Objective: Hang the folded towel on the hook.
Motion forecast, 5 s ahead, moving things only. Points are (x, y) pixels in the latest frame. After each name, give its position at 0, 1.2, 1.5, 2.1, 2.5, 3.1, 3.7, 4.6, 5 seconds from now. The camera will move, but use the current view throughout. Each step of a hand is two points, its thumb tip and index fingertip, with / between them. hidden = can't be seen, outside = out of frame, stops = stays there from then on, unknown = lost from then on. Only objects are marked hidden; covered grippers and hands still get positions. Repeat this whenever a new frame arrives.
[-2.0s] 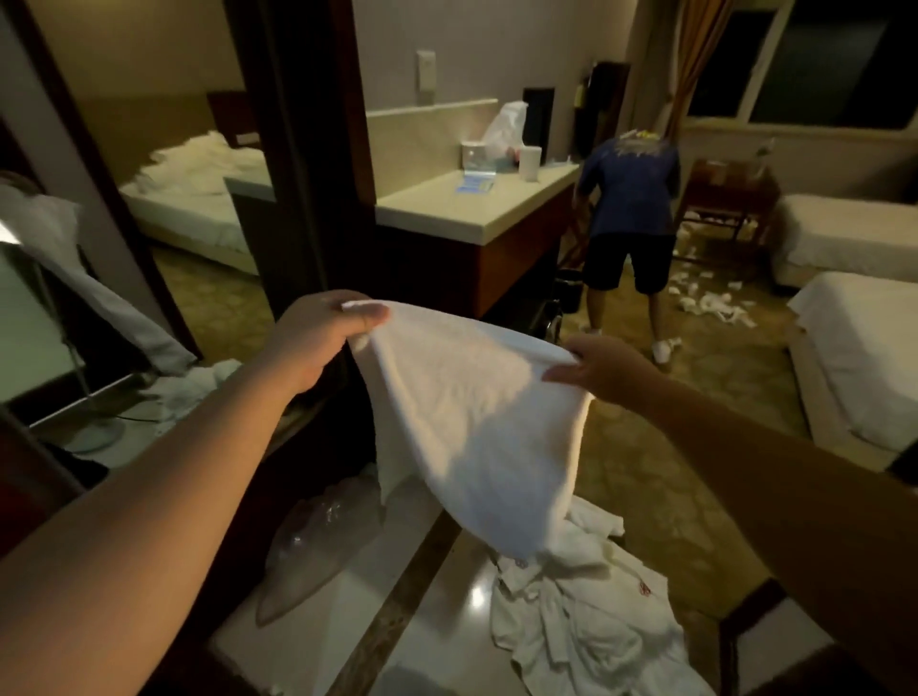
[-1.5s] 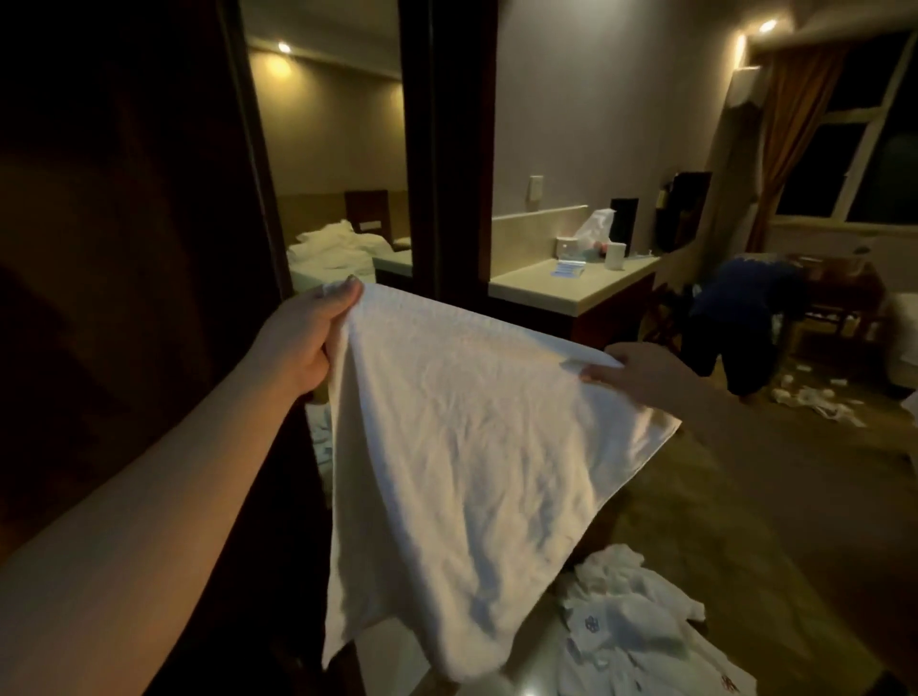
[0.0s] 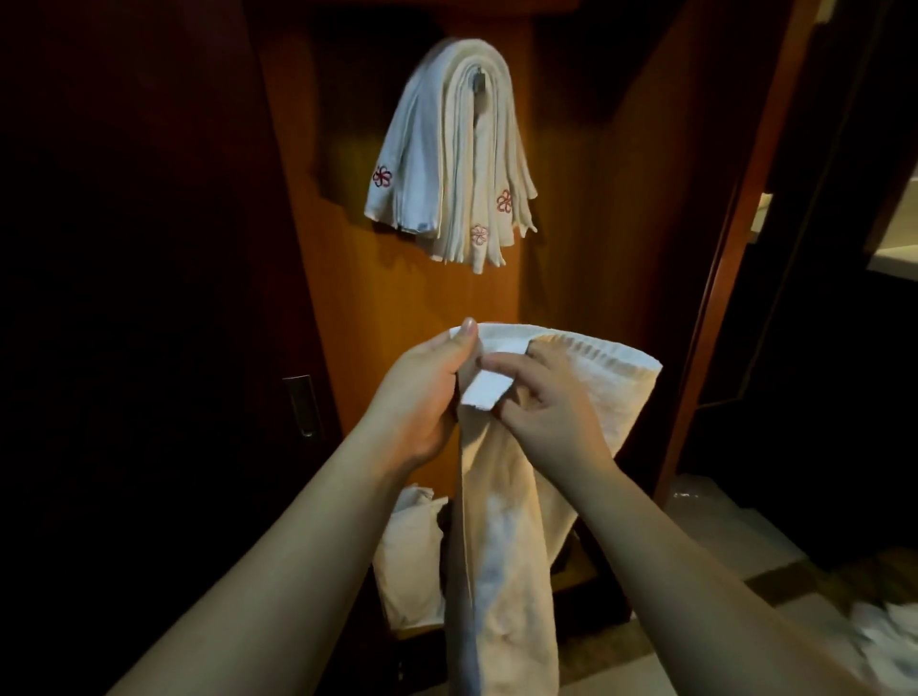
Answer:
white hand towel with blue flower: (516, 502) (493, 492) (483, 482) (476, 500) (493, 522) (515, 573) (508, 578) (524, 609) (518, 626)
left hand: (471, 324)/(491, 340) (500, 365)/(513, 363) (461, 324)/(480, 344) (430, 361)/(447, 364) (436, 380)/(454, 377) (458, 416)/(472, 420) (444, 491)/(467, 494) (514, 529)/(520, 498) (533, 516)/(542, 516)
right hand: (485, 386)/(476, 364) (472, 342)/(512, 371) (536, 389)/(541, 402) (581, 384)/(592, 370) (593, 384)/(596, 388) (597, 473)/(581, 467) (563, 498)/(538, 514) (528, 531)/(500, 523) (499, 582)/(523, 487)

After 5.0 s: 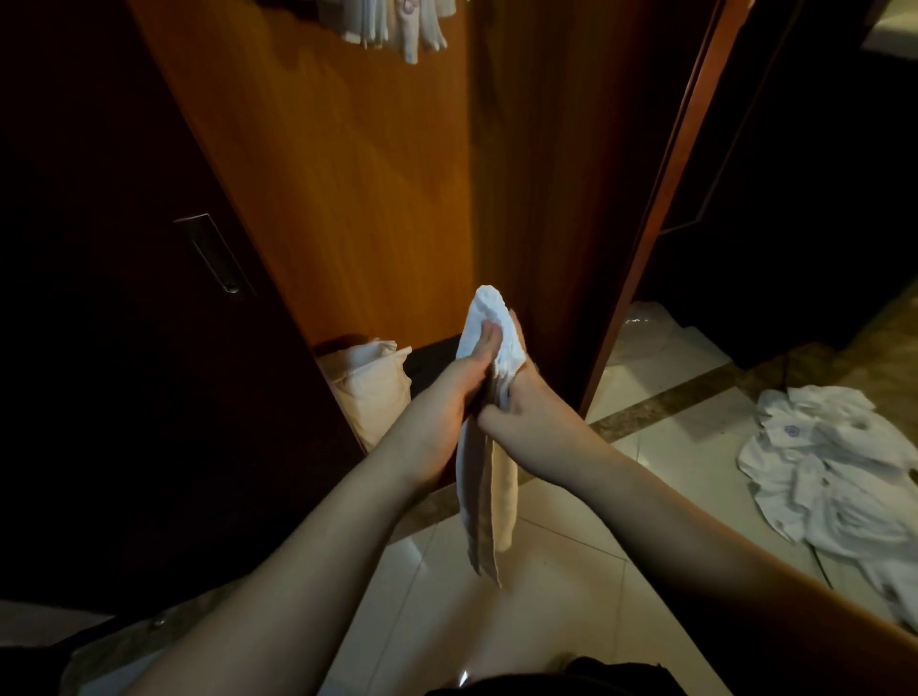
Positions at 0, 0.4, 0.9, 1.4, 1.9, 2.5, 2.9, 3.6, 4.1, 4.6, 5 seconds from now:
white hand towel with blue flower: (488, 445) (493, 419) (508, 367) (455, 288) (463, 275) (478, 232) (482, 236) (494, 332) (541, 282) (543, 173) (543, 138)
left hand: (499, 336)/(508, 338) (449, 299)/(462, 280) (474, 190)/(478, 185) (447, 43)/(451, 44) outside outside outside (451, 55)/(431, 81) (464, 242)/(509, 286) (525, 217)/(492, 199) (554, 217)/(522, 212)
right hand: (465, 408)/(486, 312) (494, 322)/(485, 318) (539, 182)/(512, 161) (490, 318)/(479, 315) (496, 275)/(524, 231) (536, 236)/(530, 243) (475, 303)/(489, 279) (519, 384)/(481, 375) (587, 190)/(535, 214) (578, 89)/(538, 132) (578, 50)/(534, 107)

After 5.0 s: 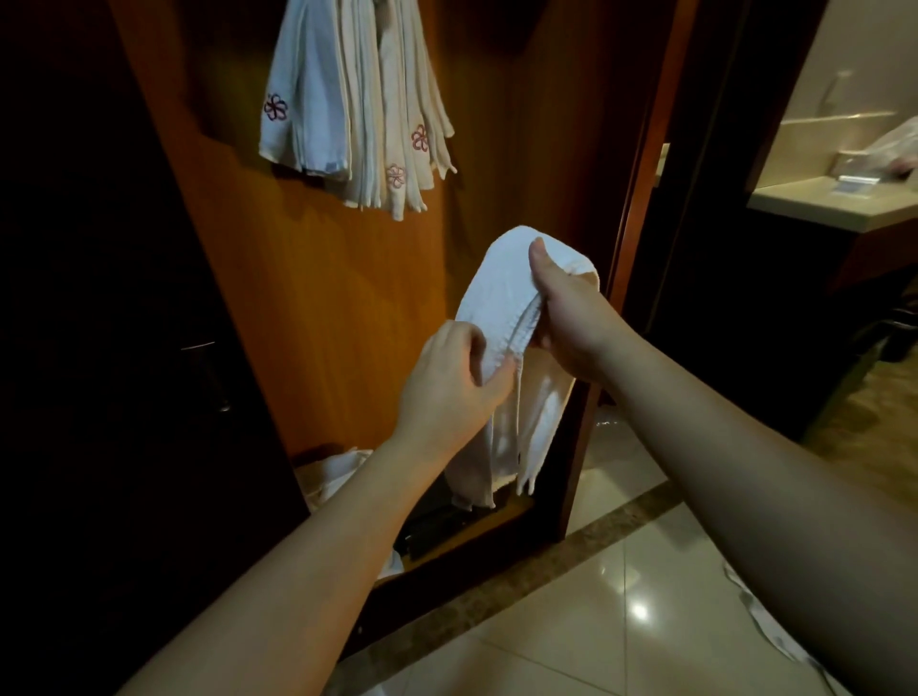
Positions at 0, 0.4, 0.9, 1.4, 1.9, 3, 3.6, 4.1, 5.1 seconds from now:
white hand towel with blue flower: (505, 299) (513, 304) (507, 311) (519, 290) (515, 300) (535, 307) (514, 329) (476, 270) (427, 106)
left hand: (517, 356)/(492, 351) (490, 346)/(485, 356) (540, 390)/(502, 349) (450, 349)/(451, 343) (440, 366)/(444, 340) (366, 419)/(373, 392) (376, 461)/(366, 438) (442, 471)/(410, 454) (347, 112)/(372, 104)
right hand: (526, 243)/(497, 276) (526, 247)/(509, 284) (513, 252)/(503, 287) (526, 229)/(525, 257) (534, 259)/(526, 297) (624, 219)/(609, 221) (606, 253)/(568, 259) (517, 211)/(505, 229) (496, 65)/(470, 98)

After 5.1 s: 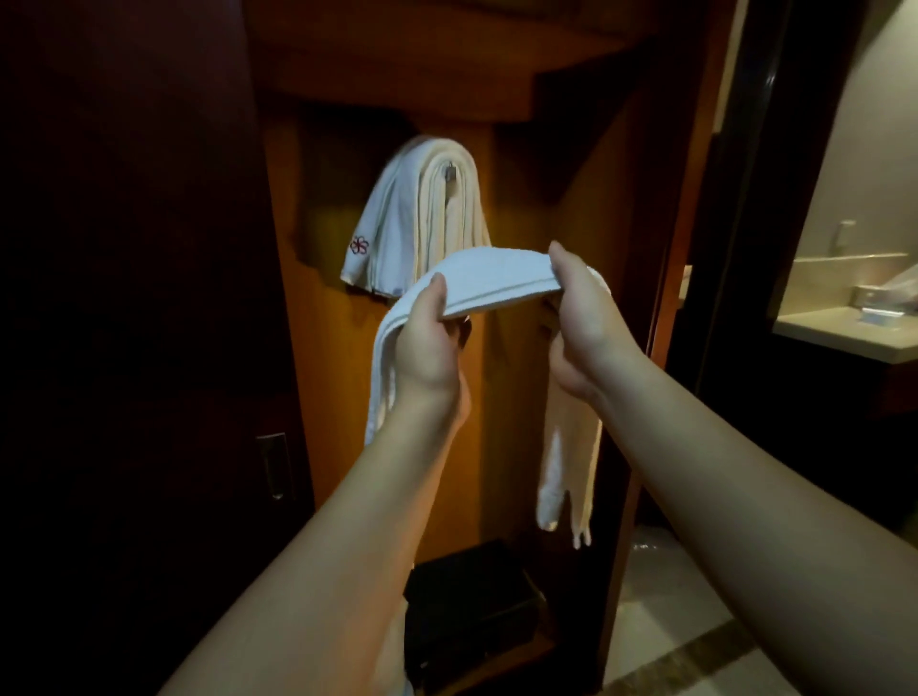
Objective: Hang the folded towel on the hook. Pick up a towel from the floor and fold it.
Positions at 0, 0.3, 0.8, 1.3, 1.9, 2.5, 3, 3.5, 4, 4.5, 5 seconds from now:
white hand towel with blue flower: (495, 277) (507, 242) (483, 156) (464, 116) (432, 119) (421, 127) (418, 136) (429, 134) (399, 164) hidden hidden
left hand: (439, 281)/(456, 274) (409, 223)/(420, 232) (376, 132)/(405, 162) (384, 71)/(436, 113) (370, 81)/(400, 114) (359, 94)/(378, 121) (364, 142)/(395, 165) (370, 203)/(381, 233) (431, 273)/(439, 285) (577, 466)/(574, 456) (783, 604)/(771, 595)
right hand: (546, 254)/(526, 272) (596, 244)/(592, 254) (572, 152)/(565, 163) (529, 115)/(521, 124) (494, 93)/(470, 118) (479, 105)/(459, 127) (476, 150)/(456, 160) (491, 204)/(484, 229) (495, 290)/(496, 292) (627, 498)/(632, 484) (852, 680)/(855, 672)

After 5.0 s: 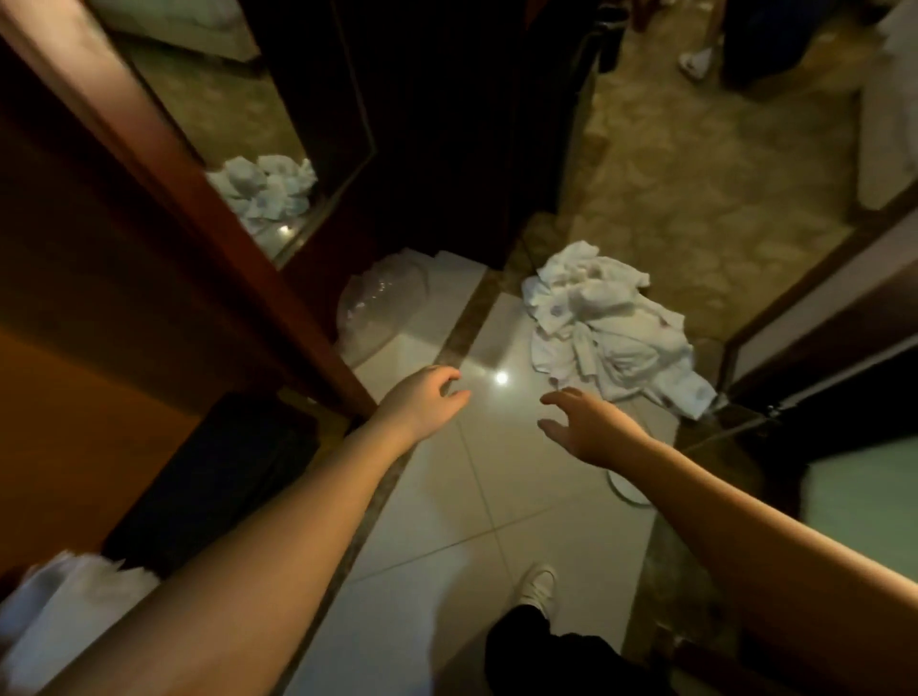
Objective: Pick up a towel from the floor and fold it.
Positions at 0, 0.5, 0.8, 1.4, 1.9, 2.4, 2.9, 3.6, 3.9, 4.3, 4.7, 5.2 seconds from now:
white hand towel with blue flower: (595, 301) (595, 301) (595, 301) (595, 301) (594, 295) (594, 311) (586, 316) (591, 249) (609, 195) (645, 113) (618, 90) (524, 213)
left hand: (467, 390)/(458, 371) (562, 354)/(551, 349) (575, 317)/(571, 317) (572, 289)/(569, 293) (593, 290)/(585, 279) (574, 315)/(570, 313) (576, 311)/(565, 314) (594, 213)/(601, 223) (605, 153)/(620, 153) (634, 61)/(641, 59) (575, 4)/(598, 15) (485, 121)/(492, 138)
right hand: (538, 423)/(541, 398) (626, 395)/(629, 386) (642, 361)/(647, 359) (625, 319)/(631, 321) (599, 297)/(610, 284) (603, 317)/(611, 315) (605, 322)/(611, 325) (597, 247)/(611, 244) (611, 196)/(635, 187) (637, 133)/(638, 145) outside/(655, 13) (514, 2)/(506, 36)

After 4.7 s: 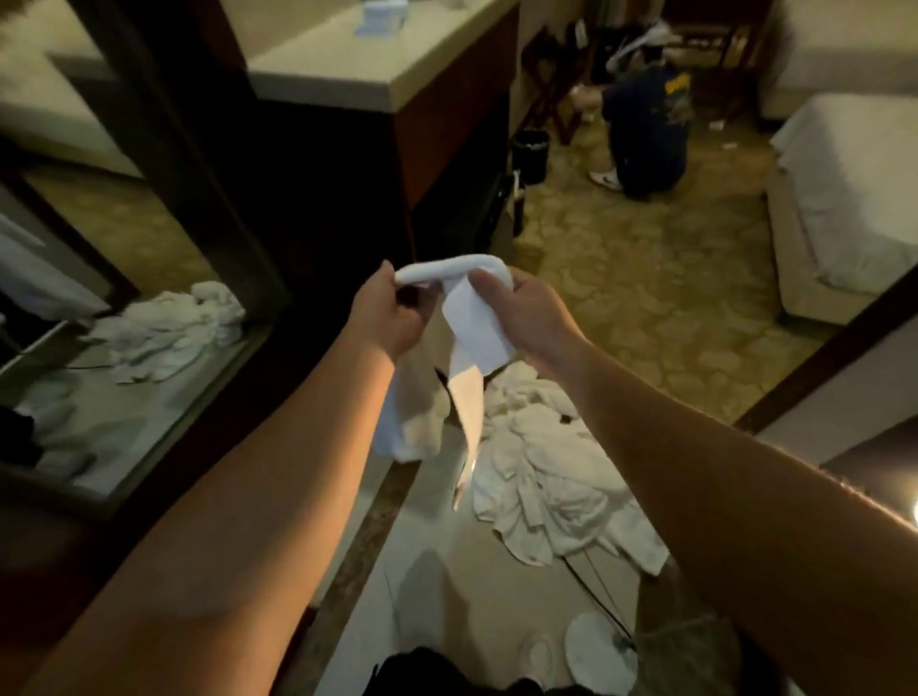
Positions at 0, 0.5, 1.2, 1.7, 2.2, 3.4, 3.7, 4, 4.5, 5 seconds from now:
white hand towel with blue flower: (452, 352) (264, 640) outside hidden hidden hidden hidden hidden hidden hidden
left hand: (392, 266)/(424, 270) (134, 607)/(194, 567) unknown
right hand: (469, 274)/(466, 295) (173, 437)/(224, 412) outside unknown

